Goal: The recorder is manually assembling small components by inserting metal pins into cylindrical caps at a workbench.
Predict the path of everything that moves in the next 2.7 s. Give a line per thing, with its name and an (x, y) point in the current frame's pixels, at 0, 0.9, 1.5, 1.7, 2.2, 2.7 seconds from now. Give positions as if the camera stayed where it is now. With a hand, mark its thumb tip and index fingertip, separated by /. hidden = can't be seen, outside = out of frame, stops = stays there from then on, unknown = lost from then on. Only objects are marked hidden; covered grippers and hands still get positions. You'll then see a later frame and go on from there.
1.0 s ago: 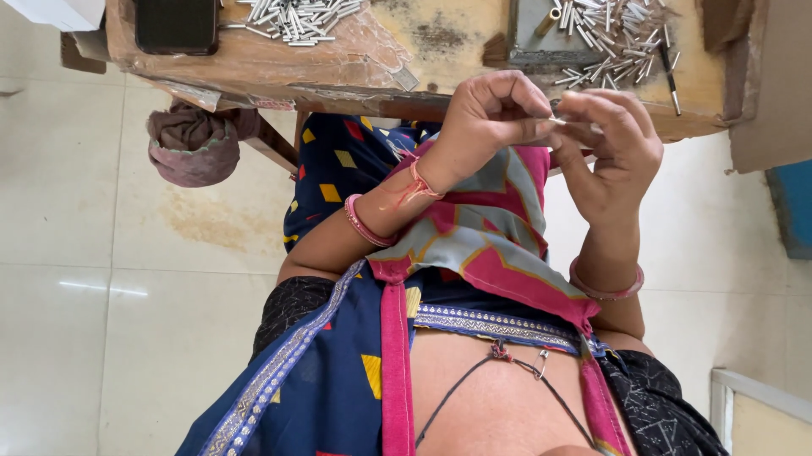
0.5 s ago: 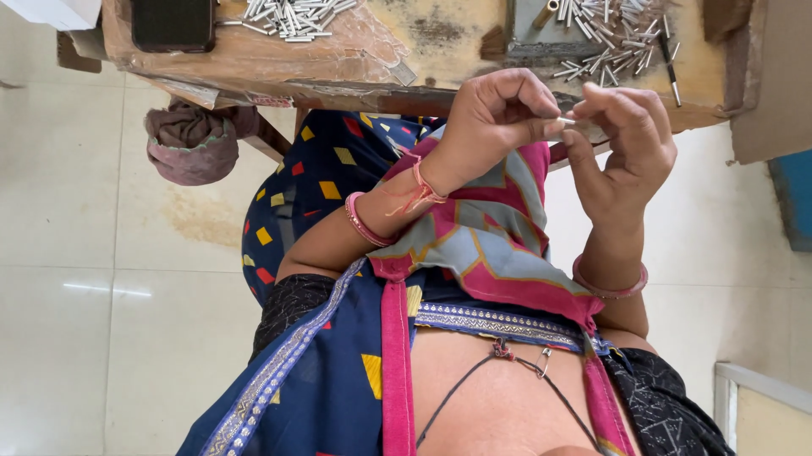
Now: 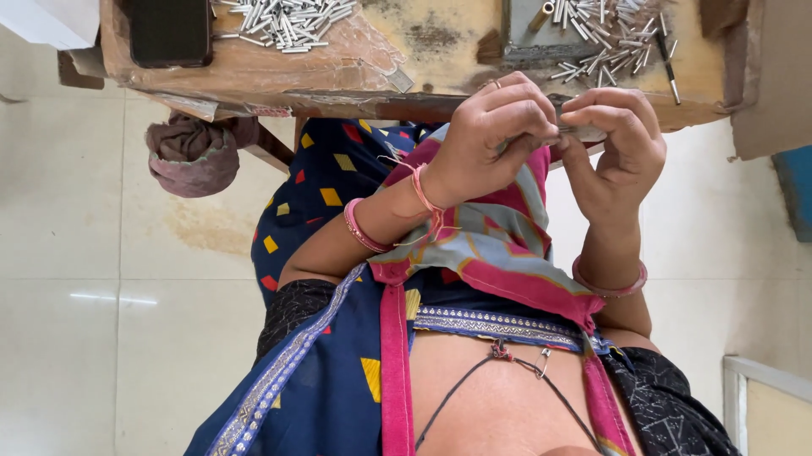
small silver-white cylindrical component: (566, 129) (551, 113) (558, 130) (557, 136) (560, 134) (545, 114)
left hand: (550, 137)/(541, 133) (535, 110)/(526, 118) (549, 130)/(532, 125) (548, 136)/(534, 131) (556, 139)/(527, 140) (543, 130)/(525, 127)

